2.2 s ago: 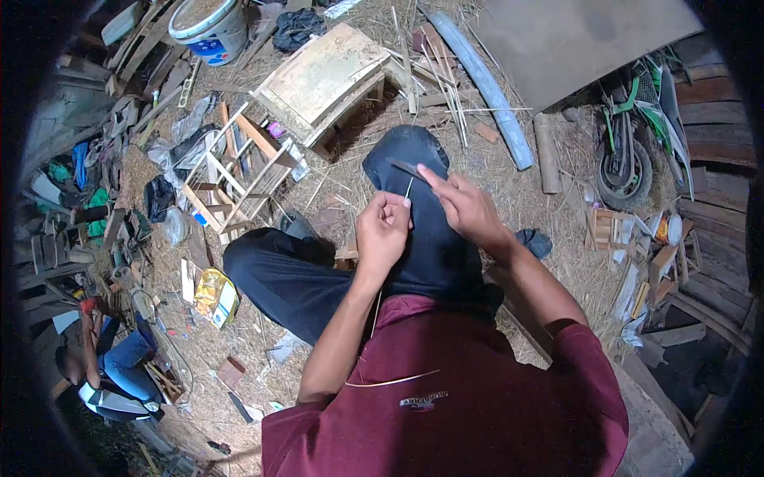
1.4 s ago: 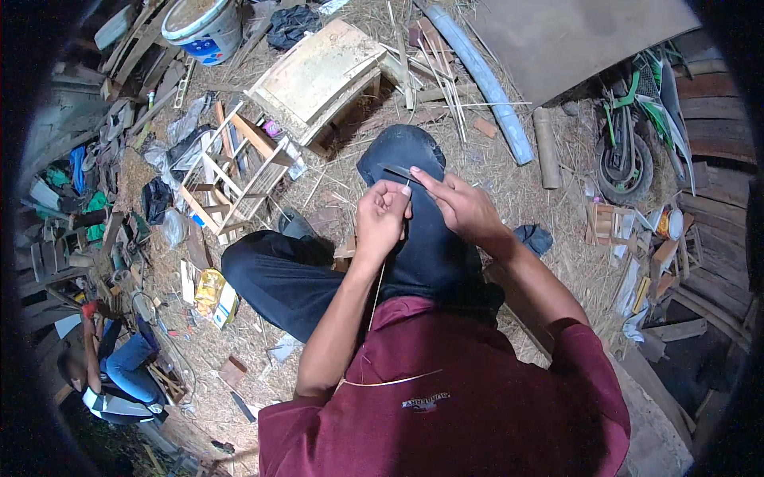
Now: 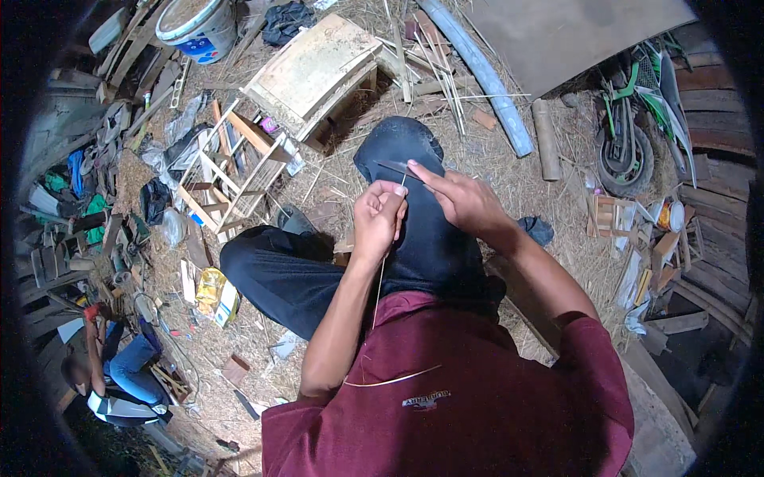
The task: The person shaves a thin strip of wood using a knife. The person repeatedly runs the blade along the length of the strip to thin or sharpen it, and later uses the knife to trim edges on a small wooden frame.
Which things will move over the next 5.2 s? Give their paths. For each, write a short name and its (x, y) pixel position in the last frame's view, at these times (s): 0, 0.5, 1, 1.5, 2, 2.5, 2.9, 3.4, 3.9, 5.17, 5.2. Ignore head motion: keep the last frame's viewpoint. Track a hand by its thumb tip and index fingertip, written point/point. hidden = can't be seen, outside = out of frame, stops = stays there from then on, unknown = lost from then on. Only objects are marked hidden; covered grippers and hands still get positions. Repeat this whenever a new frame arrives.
knife: (403, 169) (442, 138) (410, 140) (466, 80) (392, 163) (408, 136) (393, 163) (407, 142) (420, 126) (421, 129) (418, 132)
thin wooden strip: (386, 248) (375, 256) (377, 249) (403, 182) (404, 143) (404, 146) (405, 142) (380, 194) (362, 139) (335, 192) (338, 183)
left hand: (400, 190)/(404, 195) (385, 192)/(395, 198) (397, 179)/(401, 186) (383, 216)/(388, 221) (391, 171)/(393, 178) (389, 173)/(391, 180) (385, 179)/(388, 186) (344, 253)/(347, 260) (353, 191)/(361, 193) (322, 273)/(330, 279) (327, 259)/(335, 265)
right hand: (436, 190)/(417, 163) (433, 162)/(427, 159) (432, 167)/(419, 143) (444, 94)/(442, 102) (418, 177)/(424, 174) (421, 157)/(432, 158) (414, 172)/(428, 172) (423, 158)/(436, 163) (432, 142)/(430, 135) (430, 147)/(431, 144) (430, 148)/(430, 143)

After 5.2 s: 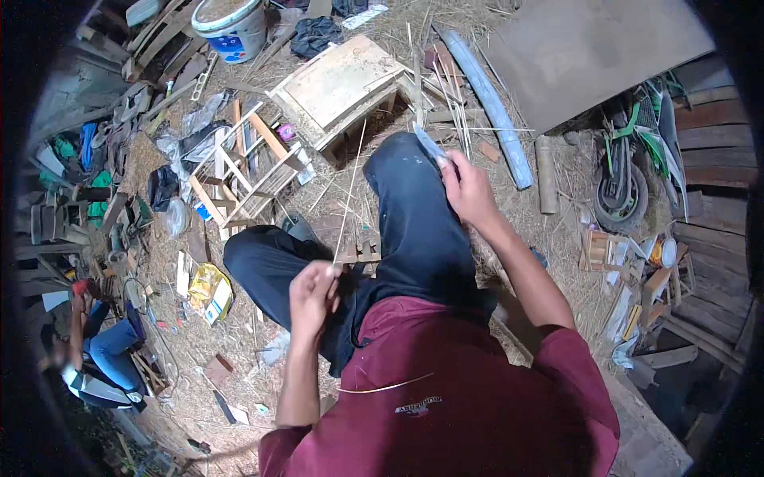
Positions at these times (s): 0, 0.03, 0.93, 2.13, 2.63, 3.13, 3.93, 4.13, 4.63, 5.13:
knife: (433, 148) (431, 151) (417, 161) (418, 159) (425, 153) (405, 175) (422, 155) (439, 143) (416, 170) (415, 161)
thin wooden strip: (350, 197) (354, 189) (403, 155) (415, 158) (366, 222) (410, 144) (355, 240) (371, 204) (418, 159) (383, 231)
left hand: (329, 271)/(335, 279) (335, 258)/(341, 265) (387, 209)/(392, 219) (387, 211)/(392, 218) (330, 290)/(334, 294) (391, 196)/(389, 199) (324, 308)/(328, 311) (346, 271)/(352, 274) (393, 213)/(398, 220) (353, 296)/(356, 301)
right hand: (441, 165)/(441, 163) (440, 165)/(440, 162) (435, 178)/(439, 175) (432, 173)/(441, 174) (437, 167)/(445, 169) (420, 187)/(429, 185) (436, 168)/(443, 171) (444, 163)/(447, 167) (430, 183)/(439, 183) (429, 176)/(437, 176)

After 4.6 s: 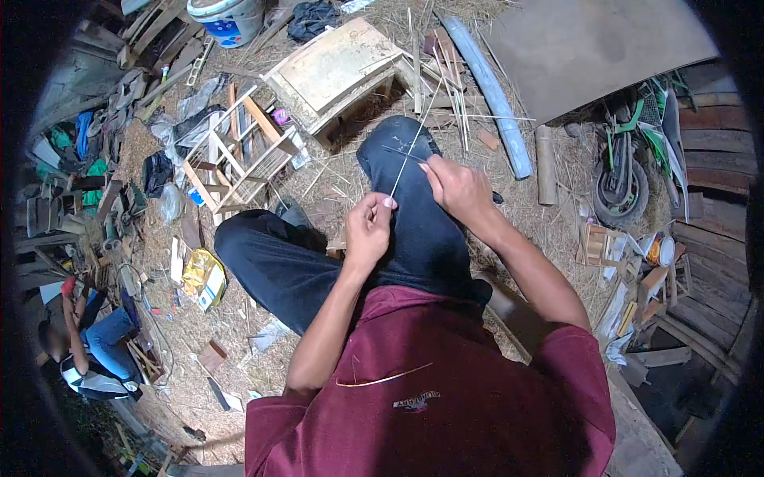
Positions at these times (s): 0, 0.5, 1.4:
thin wooden strip: (413, 145) (375, 218) (414, 128)
left hand: (386, 200)/(391, 207) (343, 284)/(347, 290) (395, 176)/(401, 186)

